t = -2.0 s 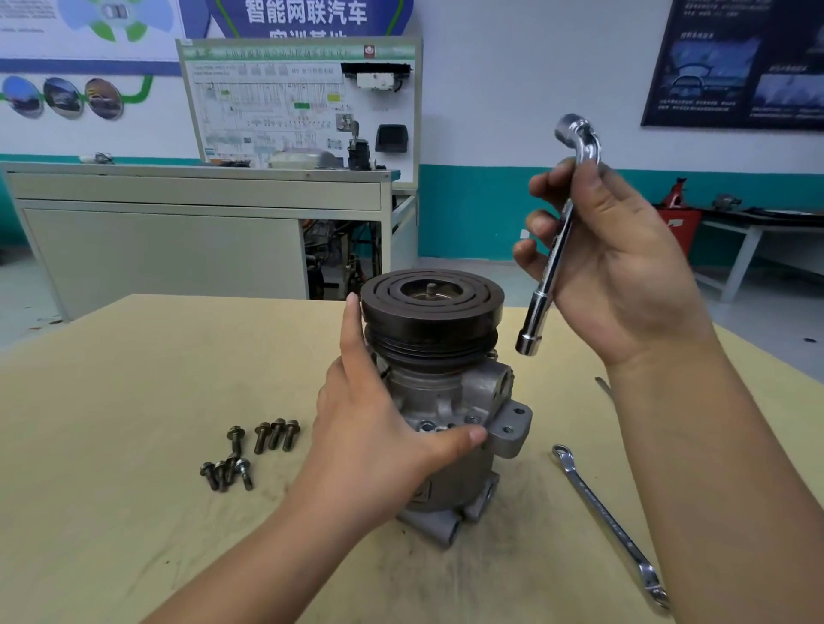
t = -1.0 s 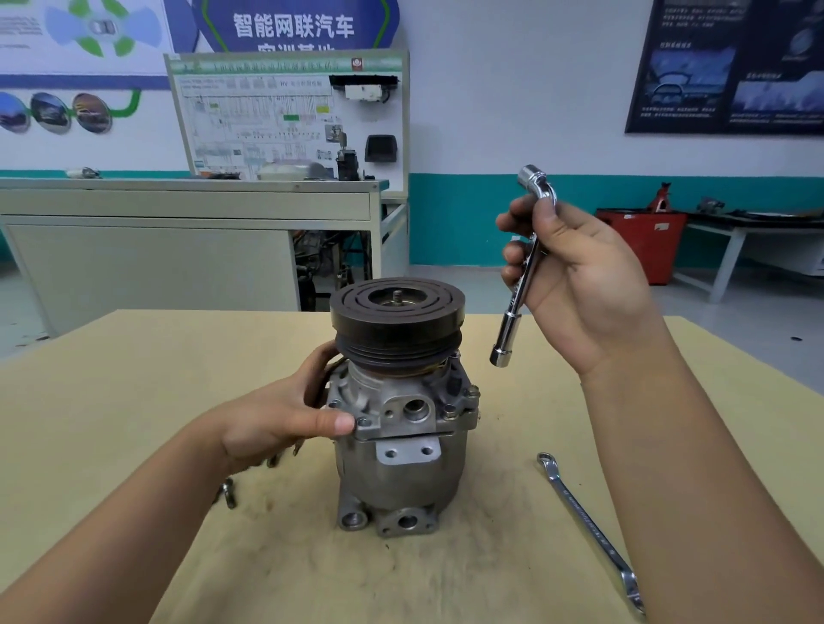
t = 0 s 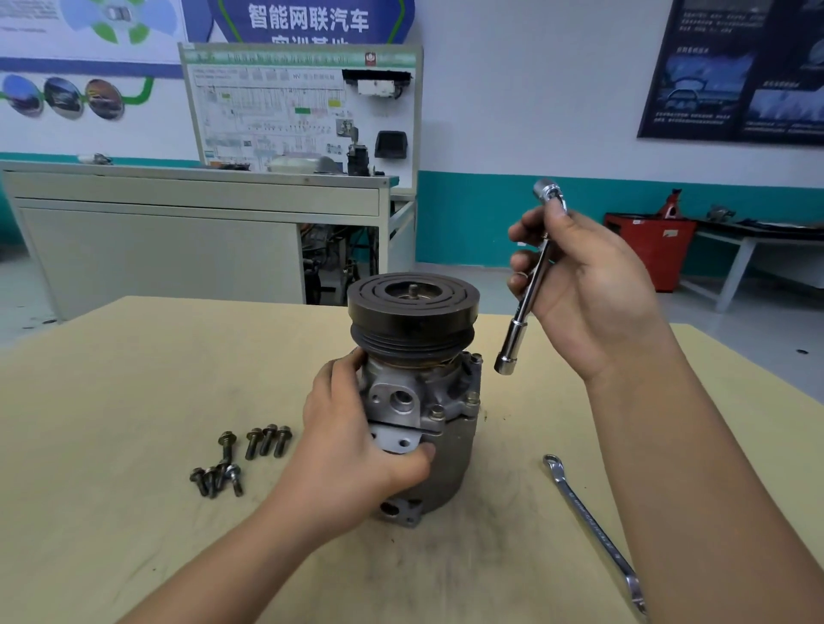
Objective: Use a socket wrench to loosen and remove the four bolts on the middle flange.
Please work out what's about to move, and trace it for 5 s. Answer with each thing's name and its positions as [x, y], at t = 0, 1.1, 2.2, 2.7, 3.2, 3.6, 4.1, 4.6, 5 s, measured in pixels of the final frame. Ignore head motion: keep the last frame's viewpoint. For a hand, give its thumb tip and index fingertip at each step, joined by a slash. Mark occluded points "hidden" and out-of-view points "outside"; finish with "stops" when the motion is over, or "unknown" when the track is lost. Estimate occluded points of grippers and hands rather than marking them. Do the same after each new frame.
L-shaped chrome socket wrench: [534, 278] [485, 272] [385, 284] [383, 294] [384, 297] [383, 298] [387, 298] stops
dark hex flange bolt: [436, 413] [436, 413] [436, 413] [436, 413] [345, 394] hidden hidden hidden hidden
left hand: [438, 451]/[383, 348] [364, 431]/[402, 355] [397, 309]/[396, 295] [397, 303]/[395, 293] [391, 302]/[390, 297] [397, 301]/[411, 287] [401, 307]/[397, 307] [392, 304]/[419, 300] [398, 313]/[412, 304]
right hand: [543, 202]/[523, 219] [517, 181]/[477, 201] [364, 230]/[367, 215] [364, 236]/[375, 227] [364, 238]/[380, 235] [375, 240]/[364, 244] [362, 262]/[386, 261] [386, 263]/[383, 268] [370, 273]/[396, 272]

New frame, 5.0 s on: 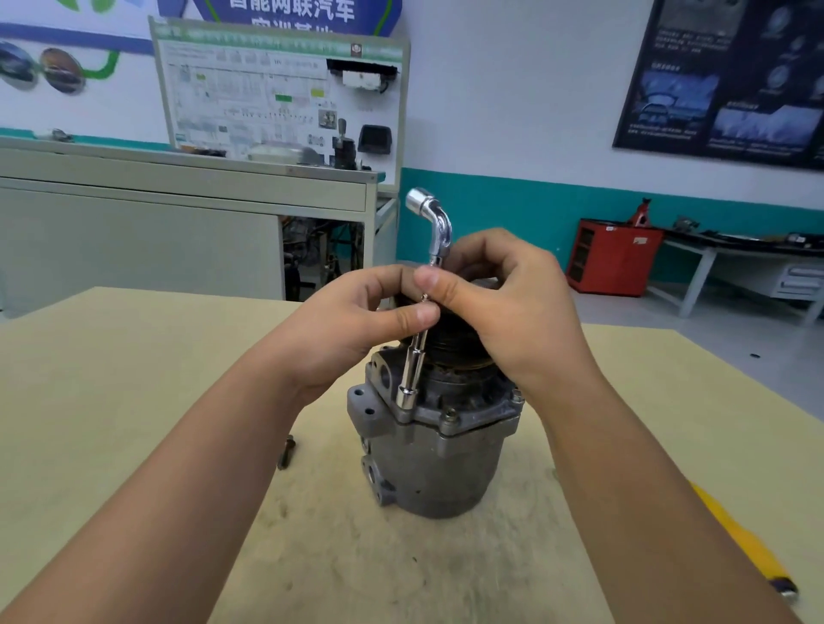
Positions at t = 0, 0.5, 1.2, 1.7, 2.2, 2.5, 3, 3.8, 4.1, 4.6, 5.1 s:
right hand: [407, 274]/[435, 274] [414, 270]/[425, 277] [409, 271]/[427, 278] [420, 267]/[407, 261] [411, 268]/[434, 273] [407, 273]/[433, 280] [416, 272]/[419, 274] [418, 271]/[408, 272] [405, 272]/[420, 268] [429, 273]/[413, 268] [437, 274]/[416, 272]

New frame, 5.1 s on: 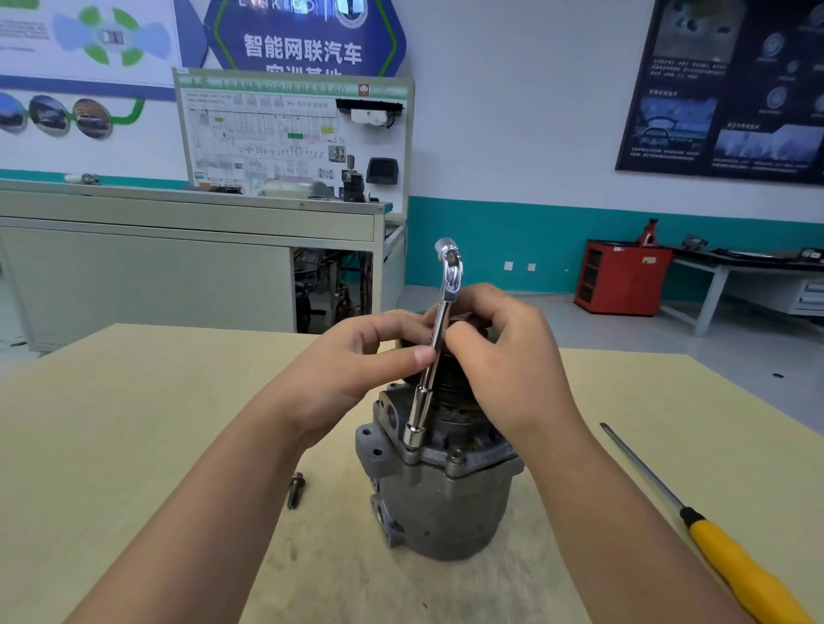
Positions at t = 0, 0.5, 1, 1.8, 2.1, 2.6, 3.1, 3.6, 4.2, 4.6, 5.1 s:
L-shaped chrome socket wrench: [436, 344] [427, 345] [420, 352] [420, 345] [425, 342] [425, 348] [429, 343] [423, 341] stops
left hand: [438, 362]/[444, 361] [430, 358]/[448, 339] [442, 357]/[424, 358] [447, 366]/[445, 357] [434, 362]/[446, 347] [442, 366]/[447, 358] [443, 365]/[458, 342] [436, 368]/[448, 345] [437, 361]/[458, 341] [425, 357]/[439, 355] [438, 366]/[417, 361]
right hand: [438, 319]/[418, 317] [410, 321]/[416, 326] [403, 327]/[416, 316] [402, 320]/[417, 322] [413, 318]/[414, 317] [402, 320]/[420, 315] [415, 317]/[406, 316] [411, 313]/[420, 311] [413, 313]/[421, 319] stops

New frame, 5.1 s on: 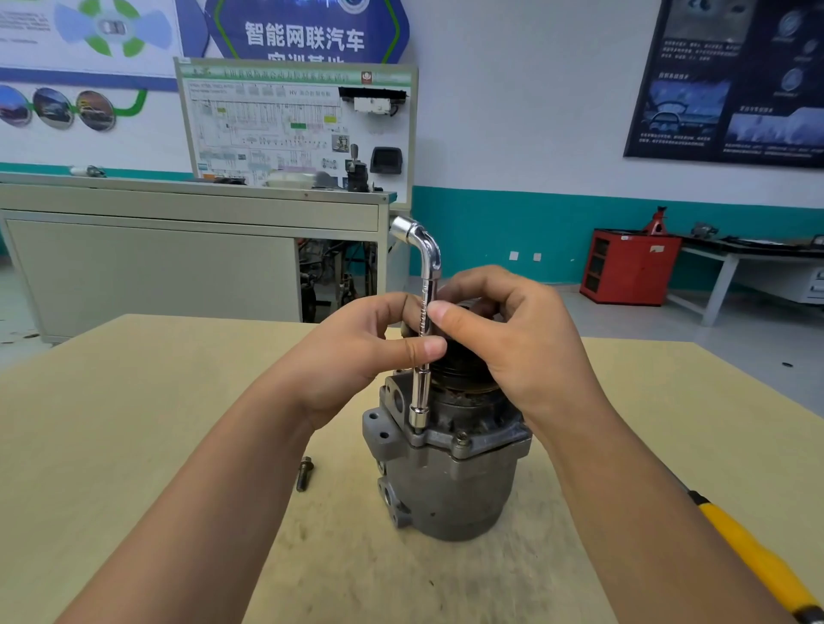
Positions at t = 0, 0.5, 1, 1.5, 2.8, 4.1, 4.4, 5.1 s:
left hand: [444, 350]/[423, 346] [458, 364]/[452, 334] [434, 344]/[425, 345] [453, 360]/[432, 341] [447, 351]/[426, 338] [454, 353]/[432, 343] [452, 350]/[453, 330] [459, 354]/[449, 339]
right hand: [423, 301]/[428, 301] [413, 305]/[415, 304] [428, 302]/[407, 290] [412, 304]/[422, 310] [418, 301]/[413, 298] [414, 304]/[426, 301] [420, 302]/[427, 300] [413, 302]/[438, 298]

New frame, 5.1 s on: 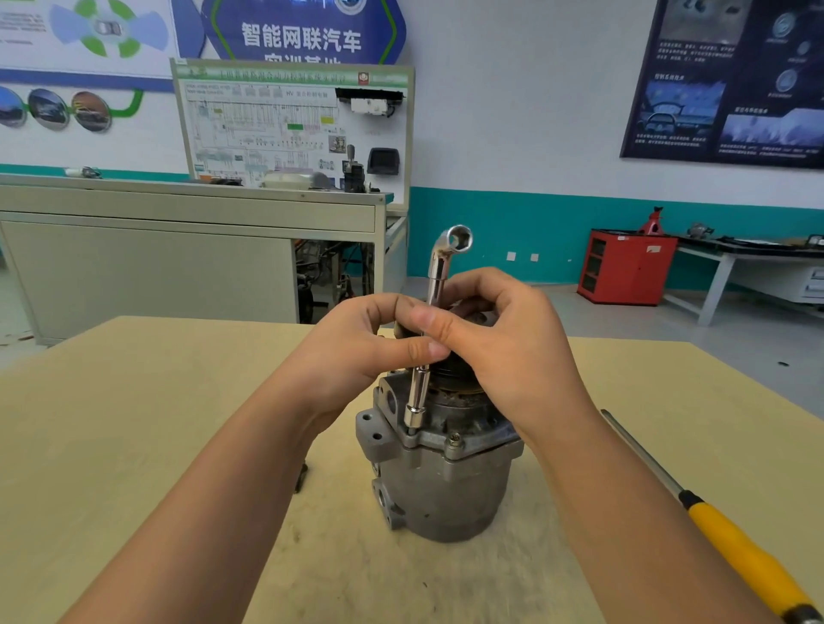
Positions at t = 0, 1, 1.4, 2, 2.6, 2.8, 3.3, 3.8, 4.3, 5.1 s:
L-shaped chrome socket wrench: [429, 327] [425, 324] [429, 325] [450, 305] [448, 306] [446, 308] [444, 311] [451, 311] [464, 334] [465, 343]
dark hex flange bolt: hidden hidden hidden [411, 421] [411, 424] [387, 402] [274, 509] [263, 519] [268, 517] [285, 522]
left hand: [452, 354]/[442, 339] [440, 359]/[432, 344] [445, 359]/[431, 335] [420, 383]/[412, 380] [423, 404]/[433, 404] [395, 380]/[401, 383] [289, 488]/[279, 481] [264, 492]/[266, 495] [260, 493]/[269, 490] [411, 316]/[407, 326]
right hand: [406, 303]/[430, 298] [405, 307]/[425, 299] [422, 299]/[417, 293] [445, 275]/[427, 296] [441, 276]/[428, 291] [441, 276]/[425, 290] [438, 278]/[424, 284] [442, 277]/[430, 291] [440, 292]/[448, 294] [435, 309]/[459, 310]

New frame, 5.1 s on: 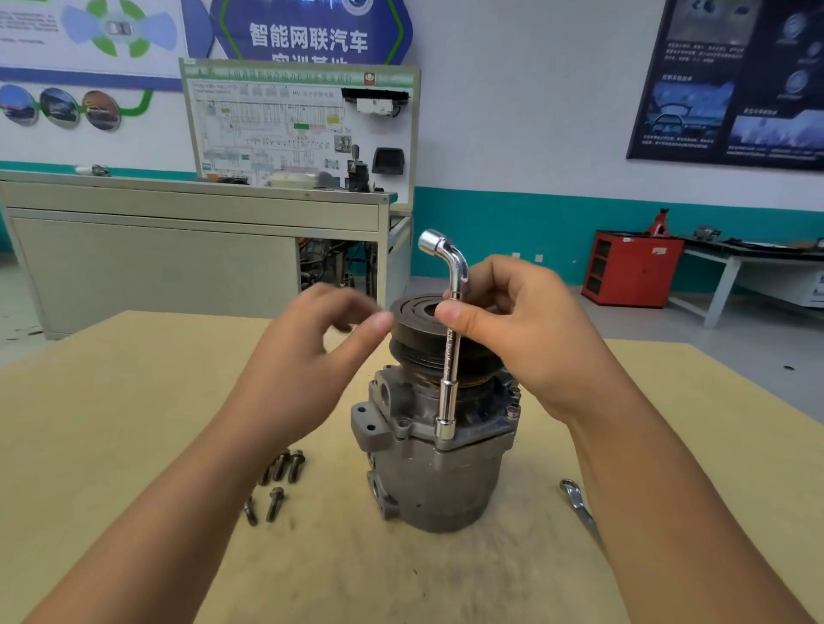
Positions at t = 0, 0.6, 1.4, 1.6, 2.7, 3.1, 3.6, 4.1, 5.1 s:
left hand: [400, 310]/[398, 320] [454, 283]/[489, 262] [462, 300]/[487, 287] [455, 301]/[490, 294] [463, 305]/[487, 297] [456, 311]/[490, 301] [468, 319]/[478, 311] [471, 318]/[476, 305] [470, 314]/[468, 314]
right hand: [425, 304]/[448, 305] [443, 305]/[425, 287] [437, 330]/[435, 314] [441, 325]/[430, 310] [439, 343]/[435, 316] [449, 337]/[434, 313] [434, 353]/[433, 317] [430, 354]/[444, 318] [432, 350]/[450, 321]

